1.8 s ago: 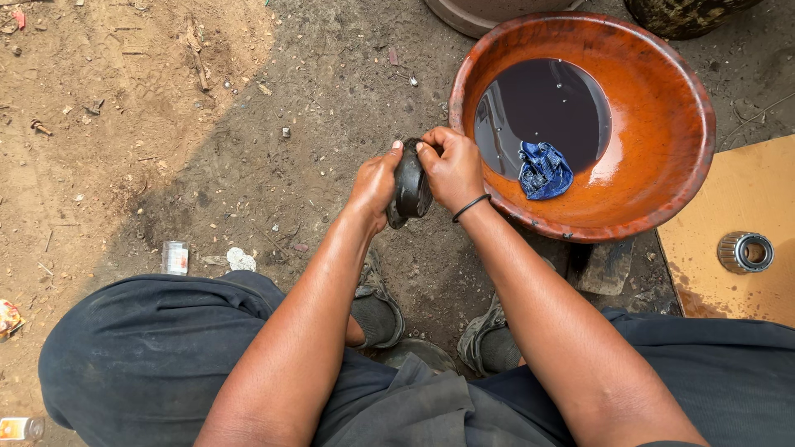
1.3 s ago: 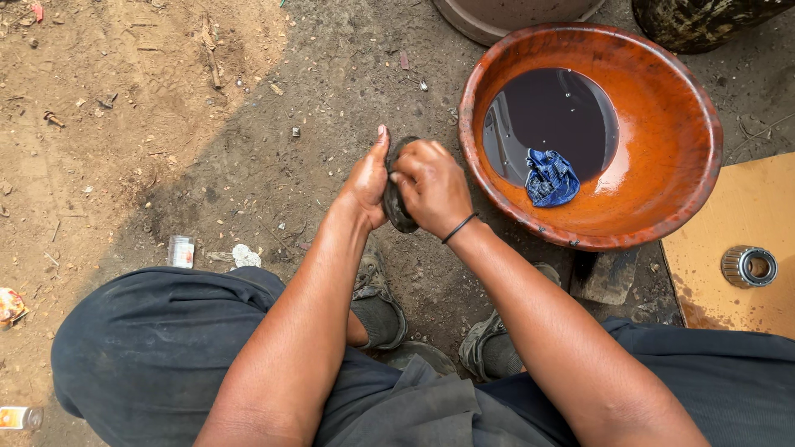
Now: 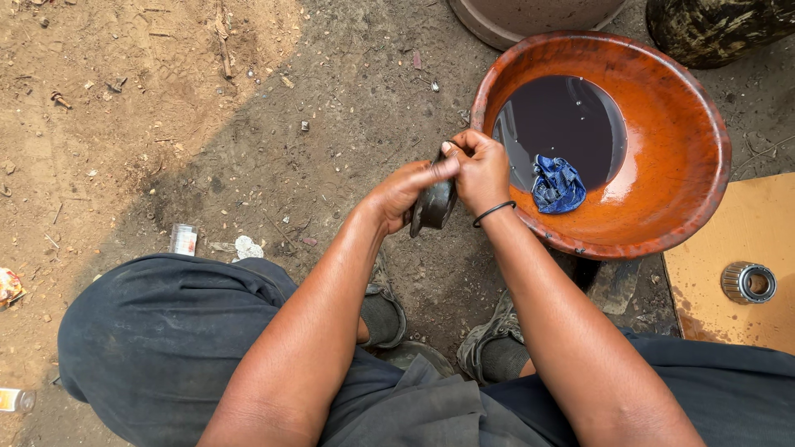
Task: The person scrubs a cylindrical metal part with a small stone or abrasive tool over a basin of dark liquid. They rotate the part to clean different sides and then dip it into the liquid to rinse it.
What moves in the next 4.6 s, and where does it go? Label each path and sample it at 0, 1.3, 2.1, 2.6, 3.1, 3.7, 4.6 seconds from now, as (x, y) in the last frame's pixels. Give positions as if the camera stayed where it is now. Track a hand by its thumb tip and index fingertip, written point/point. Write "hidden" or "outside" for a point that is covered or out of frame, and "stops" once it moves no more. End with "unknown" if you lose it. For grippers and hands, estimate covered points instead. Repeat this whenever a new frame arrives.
dark flanged metal cap: (434, 199) (438, 172) (448, 169) (440, 179) (435, 179) stops
small dark abrasive piece: hidden hidden (467, 119) (466, 131) (455, 138) hidden hidden
left hand: (452, 159)/(461, 178) (444, 181)/(441, 170) (446, 191)/(448, 178) (434, 144)/(451, 169) (434, 160)/(436, 165) (423, 137)/(429, 170) (419, 145)/(433, 172)
right hand: (445, 145)/(450, 154) (447, 144)/(457, 143) (470, 129)/(478, 143) (464, 137)/(470, 144) (454, 143)/(458, 147) (453, 142)/(459, 150) (440, 151)/(448, 155)

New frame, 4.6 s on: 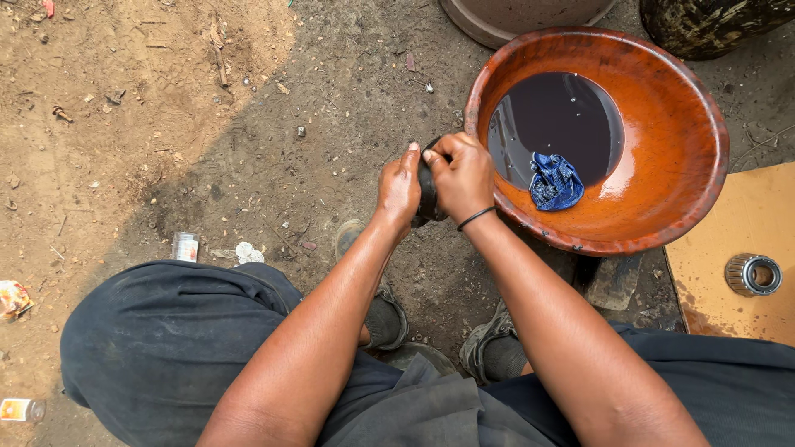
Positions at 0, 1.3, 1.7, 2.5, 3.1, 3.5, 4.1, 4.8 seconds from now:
dark flanged metal cap: (429, 186) (433, 183) (428, 180) (426, 182) (427, 184) (425, 183) (422, 191) (430, 162)
left hand: (410, 147)/(425, 174) (425, 142)/(424, 174) (421, 137)/(421, 172) (420, 138)/(420, 168) (420, 137)/(413, 165) (419, 137)/(417, 168) (420, 143)/(418, 170) (416, 129)/(433, 154)
right hand: (431, 153)/(439, 156) (452, 155)/(459, 156) (457, 150)/(458, 153) (446, 154)/(445, 154) (448, 156)/(448, 154) (450, 157)/(450, 157) (437, 163)/(437, 162) (449, 137)/(453, 144)

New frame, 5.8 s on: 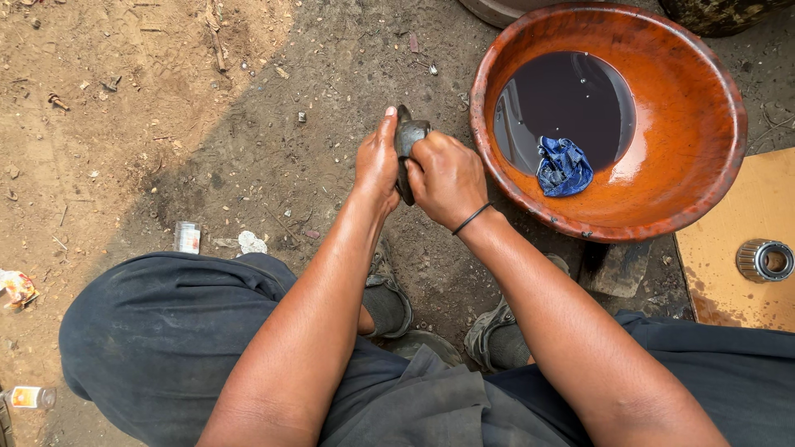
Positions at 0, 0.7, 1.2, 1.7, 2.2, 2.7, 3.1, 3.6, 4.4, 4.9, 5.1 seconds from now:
dark flanged metal cap: (409, 149) (401, 145) (420, 161) (391, 143) (410, 135) (399, 130) (402, 135) (386, 144) (382, 115) (404, 122) (416, 120)
small dark abrasive piece: hidden hidden hidden hidden hidden hidden hidden hidden (432, 156) (415, 159) (426, 153)
left hand: (386, 110)/(406, 127) (375, 111)/(392, 127) (409, 119)/(424, 134) (360, 103)/(376, 115) (382, 109)/(401, 121) (360, 90)/(378, 100) (372, 98)/(389, 116) (339, 107)/(357, 120) (319, 81)/(342, 86) (361, 102)/(385, 108) (384, 103)/(401, 113)
right hand: (410, 163)/(421, 161) (406, 173)/(416, 171) (421, 141)/(430, 137) (407, 174)/(413, 182) (416, 171)/(420, 171) (405, 165)/(417, 165) (404, 157)/(415, 159) (408, 190)/(411, 191) (434, 161)/(441, 162) (417, 161)/(422, 167) (441, 133)/(445, 137)

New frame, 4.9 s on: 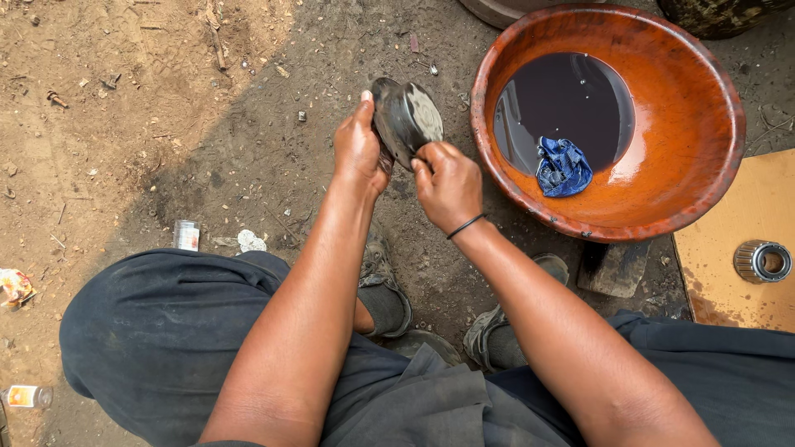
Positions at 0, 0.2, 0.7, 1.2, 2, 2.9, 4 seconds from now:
dark flanged metal cap: (406, 122) (418, 120) (422, 165) (435, 157) (438, 160) stops
small dark abrasive piece: (417, 158) (428, 153) (451, 141) (470, 120) (465, 124) hidden hidden
left hand: (363, 101)/(388, 107) (387, 103)/(403, 112) (431, 136)/(430, 147) (428, 130)/(432, 146) (430, 125)/(429, 156) (435, 125)/(432, 153) (437, 124)/(435, 156)
right hand: (419, 160)/(424, 166) (443, 132)/(447, 136) (456, 135)/(459, 138) (470, 123)/(474, 127) (461, 127)/(471, 132) (456, 134)/(464, 135) (455, 136)/(466, 139)

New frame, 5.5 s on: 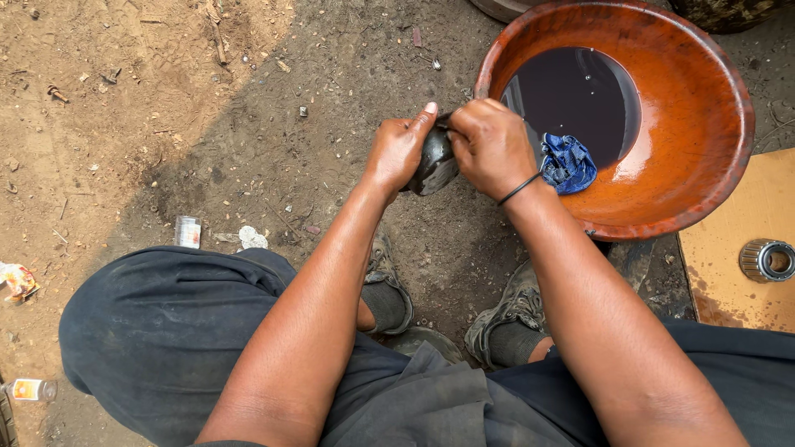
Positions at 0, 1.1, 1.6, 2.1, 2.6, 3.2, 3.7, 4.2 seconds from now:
dark flanged metal cap: (434, 159) (443, 131) (433, 153) stops
small dark abrasive piece: (443, 122) (480, 117) (463, 119) (463, 120) hidden hidden hidden hidden
left hand: (434, 108)/(427, 152) (411, 93)/(435, 124) (432, 122)/(434, 139) (423, 110)/(432, 141) (425, 110)/(423, 146) (427, 110)/(421, 145) (433, 112)/(421, 141) (427, 110)/(424, 141)
right hand: (454, 134)/(460, 131) (476, 118)/(475, 123) (459, 120)/(460, 120) (459, 121)/(462, 120) (460, 133)/(464, 136) stops

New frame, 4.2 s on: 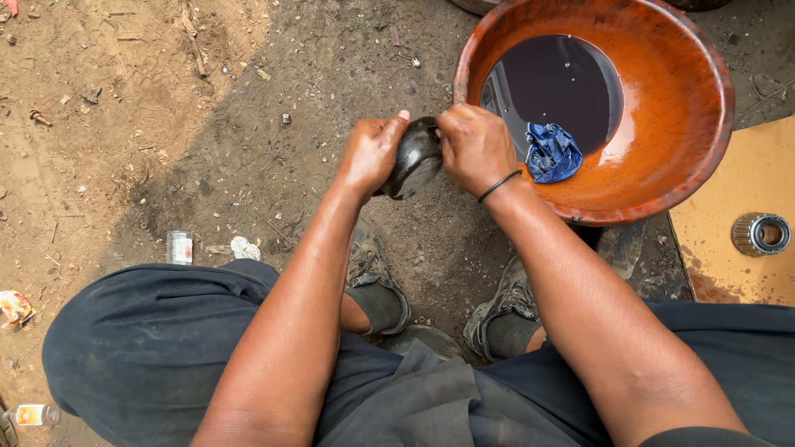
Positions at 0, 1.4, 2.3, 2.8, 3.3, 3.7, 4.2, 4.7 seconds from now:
left hand: (407, 112)/(407, 144) (403, 105)/(402, 140) (412, 129)/(418, 141) (402, 106)/(411, 148) (408, 108)/(401, 151) (409, 112)/(403, 147) (399, 108)/(414, 140) (415, 123)/(421, 139)
right hand: (441, 133)/(446, 134) (436, 123)/(442, 126) (441, 127)/(444, 128) (441, 120)/(445, 121) (426, 141)/(427, 139) (435, 138)/(435, 136) (449, 125)/(453, 126) (445, 121)/(447, 130)

